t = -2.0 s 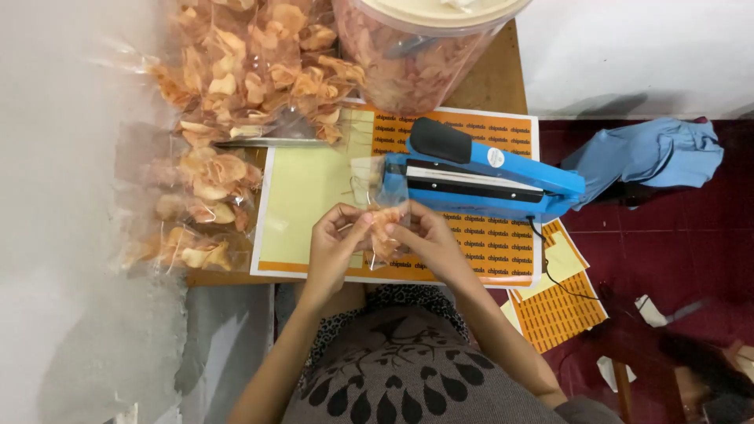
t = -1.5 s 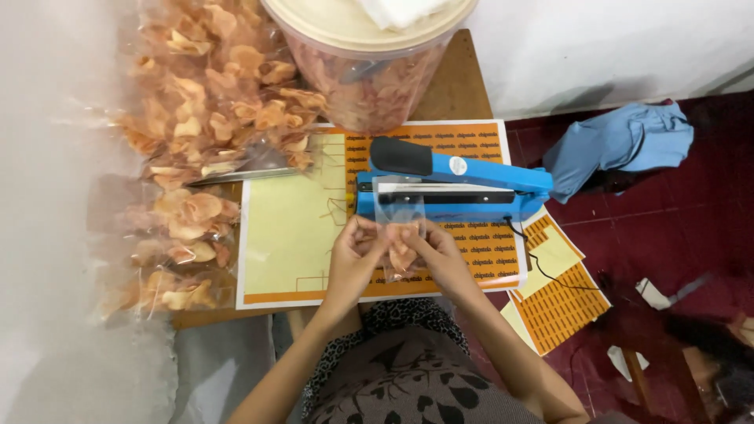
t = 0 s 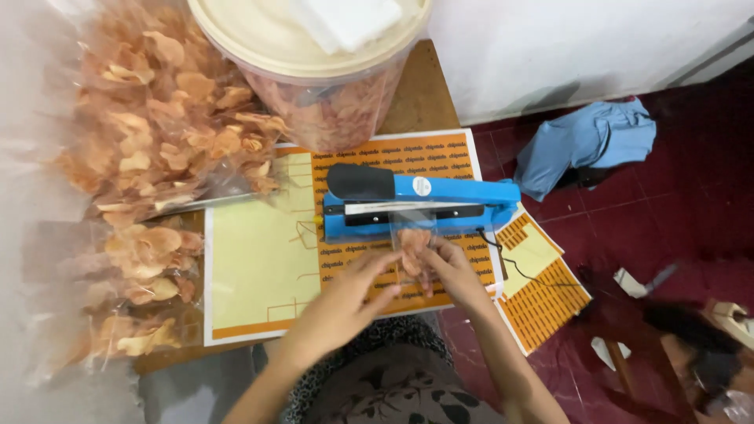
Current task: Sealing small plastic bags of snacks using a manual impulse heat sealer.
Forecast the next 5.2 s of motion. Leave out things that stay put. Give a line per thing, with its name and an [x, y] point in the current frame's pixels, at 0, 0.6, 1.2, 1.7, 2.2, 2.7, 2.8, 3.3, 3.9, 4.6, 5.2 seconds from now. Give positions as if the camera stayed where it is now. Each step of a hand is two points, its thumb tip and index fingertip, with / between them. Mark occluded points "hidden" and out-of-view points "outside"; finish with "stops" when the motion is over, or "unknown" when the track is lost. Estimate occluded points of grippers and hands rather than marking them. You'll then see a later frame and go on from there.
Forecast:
left hand: [401, 291]/[408, 253] [419, 149]/[418, 141] [407, 155]/[394, 128] [393, 162]/[384, 138] [385, 167]/[381, 148] [372, 172]/[371, 144] [368, 174]/[364, 148] [357, 195]/[344, 178] [367, 207]/[348, 197] [377, 188]/[360, 172] [362, 155]/[359, 139]
right hand: [417, 249]/[410, 257] [419, 245]/[416, 253] [419, 244]/[415, 242] [414, 237]/[412, 236] [430, 231]/[442, 234] [293, 188]/[281, 157] [269, 191]/[266, 168] [280, 194]/[289, 194] [289, 186]/[298, 196] [293, 181]/[297, 195] [303, 175]/[304, 188]

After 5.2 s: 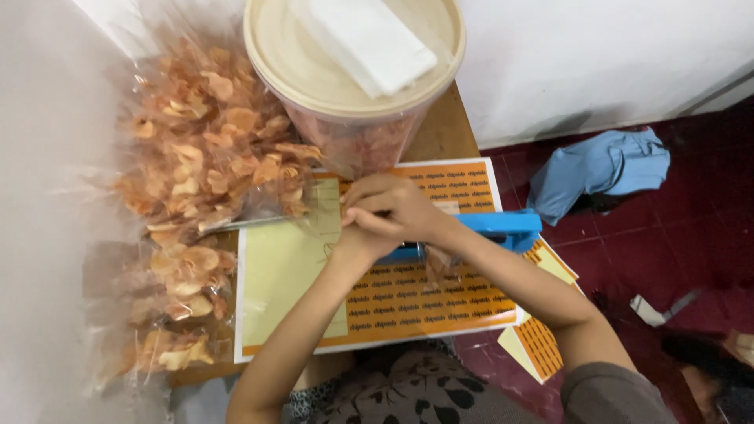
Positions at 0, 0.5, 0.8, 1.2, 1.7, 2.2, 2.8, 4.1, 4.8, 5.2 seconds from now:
small clear bag of orange chips: [439, 261] [439, 261] [438, 265] [440, 262] [420, 272] [381, 283] [326, 290] [201, 305] [203, 298] hidden
left hand: [395, 192]/[391, 176] [406, 291]/[431, 292] [420, 293]/[425, 274] [396, 282]/[421, 276] [408, 277]/[423, 266] [358, 294]/[365, 259] [322, 307]/[306, 276] [182, 329]/[149, 315] [160, 329]/[155, 317] [177, 295]/[170, 279]
right hand: [345, 213]/[343, 224] [515, 257]/[496, 287] [460, 273]/[452, 275] [453, 275]/[443, 278] [438, 289]/[432, 285] [406, 298]/[396, 292] [343, 305]/[332, 289] [213, 312]/[204, 301] [219, 306]/[209, 289] [222, 287]/[200, 276]

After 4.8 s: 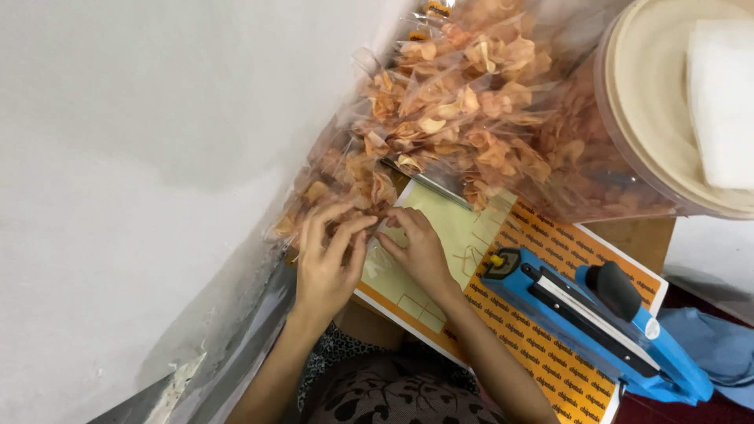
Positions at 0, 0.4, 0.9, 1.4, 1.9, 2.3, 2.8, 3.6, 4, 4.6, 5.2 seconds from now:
small clear bag of orange chips: [372, 219] hidden hidden hidden hidden hidden hidden hidden hidden hidden [374, 267]
small clear bag of pale and orange chips: hidden hidden hidden [441, 197] [434, 259] [464, 295] [407, 274] [362, 250] [363, 250] [367, 242] [353, 256]
left hand: [360, 230]/[372, 221] [398, 216]/[415, 203] [398, 180]/[428, 149] [439, 199]/[458, 190] [440, 242]/[444, 220] [458, 273]/[458, 256] [407, 266]/[406, 252] [364, 234]/[367, 215] [362, 230]/[369, 215] [363, 229]/[367, 213] [356, 246]/[362, 231]
right hand: [380, 235]/[383, 216] [413, 230]/[411, 209] [424, 208]/[437, 165] [435, 205]/[442, 214] [446, 249]/[448, 252] [483, 283]/[481, 290] [467, 265]/[441, 259] [382, 210]/[399, 185] [379, 203]/[391, 176] [400, 215]/[404, 186] [381, 288]/[397, 251]

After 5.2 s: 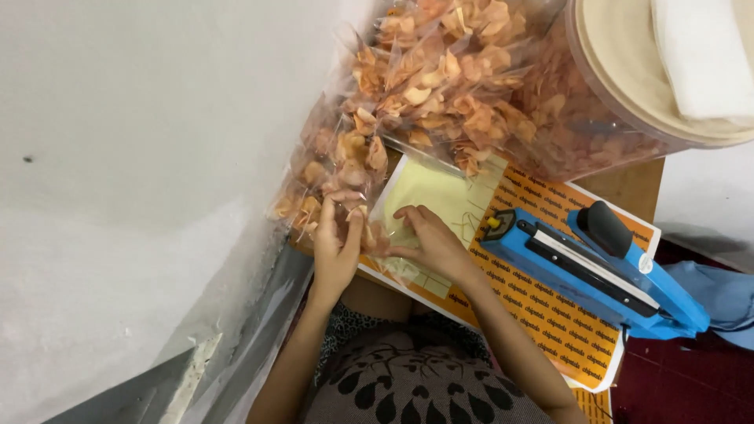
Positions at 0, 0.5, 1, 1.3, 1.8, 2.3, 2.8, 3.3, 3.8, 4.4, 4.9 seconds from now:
small clear bag of orange chips: [376, 237] [390, 226] [355, 212] [353, 208] [342, 199] [338, 197] [338, 197] [338, 197] [338, 197] hidden hidden
small clear bag of pale and orange chips: [353, 220] [336, 237] [333, 240] [336, 237] [338, 236] [360, 241] [394, 254] [405, 258] [364, 272] [293, 275] [355, 230]
small piece of clear plastic: [401, 271] [401, 271] [401, 271] [401, 271] [401, 271] [401, 271] [424, 275] [459, 251] [390, 270] [302, 246] [379, 200]
left hand: [356, 210]/[360, 195] [321, 220]/[319, 207] [324, 223]/[323, 213] [330, 224]/[333, 216] [339, 227]/[343, 220] [372, 232]/[373, 227] [403, 240]/[407, 236] [409, 242]/[406, 229] [357, 262]/[353, 254] [278, 269]/[279, 260] [356, 225]/[353, 216]
right hand: [384, 254]/[396, 218] [407, 236]/[407, 229] [363, 218]/[360, 209] [362, 224]/[360, 209] [360, 200]/[355, 189] [379, 208]/[380, 189] [420, 268]/[425, 256] [443, 244]/[439, 242] [399, 266]/[388, 251] [322, 225]/[310, 223] [392, 202]/[393, 196]

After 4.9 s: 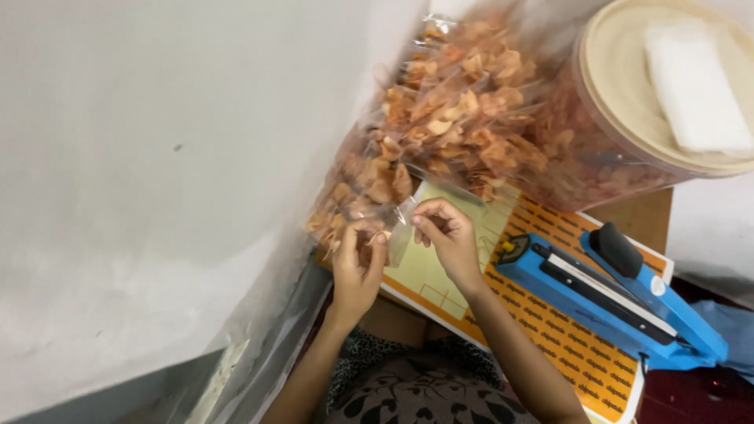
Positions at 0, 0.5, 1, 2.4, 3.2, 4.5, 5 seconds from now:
small clear bag of pale and orange chips: [381, 241] [412, 173] [439, 190] [606, 318] stops
left hand: [383, 236]/[380, 228] [415, 167]/[414, 158] [438, 180]/[432, 163] [605, 326]/[598, 308] [722, 263]/[733, 268] [647, 245]/[637, 235] [635, 240]/[627, 236]
right hand: [415, 217]/[416, 213] [454, 166]/[451, 143] [469, 195]/[463, 172] [603, 317]/[593, 334] [612, 326]/[596, 338] [618, 340]/[605, 351] [653, 239]/[646, 240]

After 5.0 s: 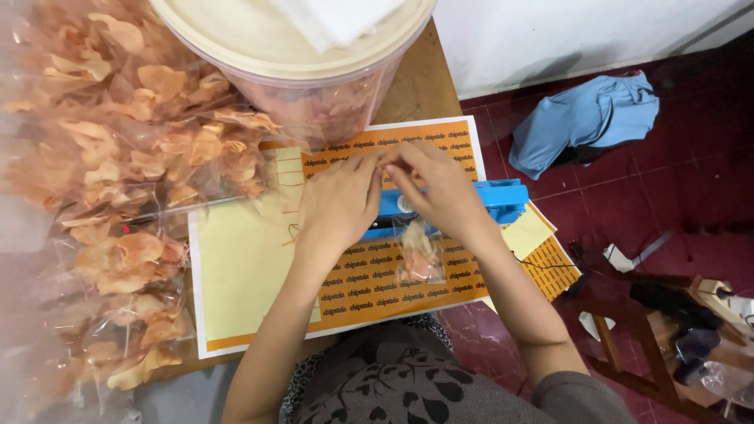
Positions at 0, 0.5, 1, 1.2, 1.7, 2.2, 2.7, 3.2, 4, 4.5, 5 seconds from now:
left hand: [379, 170]/[381, 160] [377, 171]/[374, 160] [376, 170]/[373, 170] [375, 170]/[373, 169] [373, 170]/[372, 168] [371, 172]/[375, 167] [369, 173]/[375, 167] [369, 175]/[376, 165] [371, 176]/[380, 164] [370, 157]/[387, 125] [354, 257]/[379, 265]
right hand: [384, 167]/[383, 168] [393, 165]/[381, 166] [392, 167]/[382, 168] [391, 167]/[381, 167] [392, 166]/[382, 168] [392, 162]/[382, 163] [394, 159]/[384, 163] [396, 160]/[388, 162] [397, 161]/[391, 165] [418, 156]/[400, 162] [492, 229]/[473, 234]

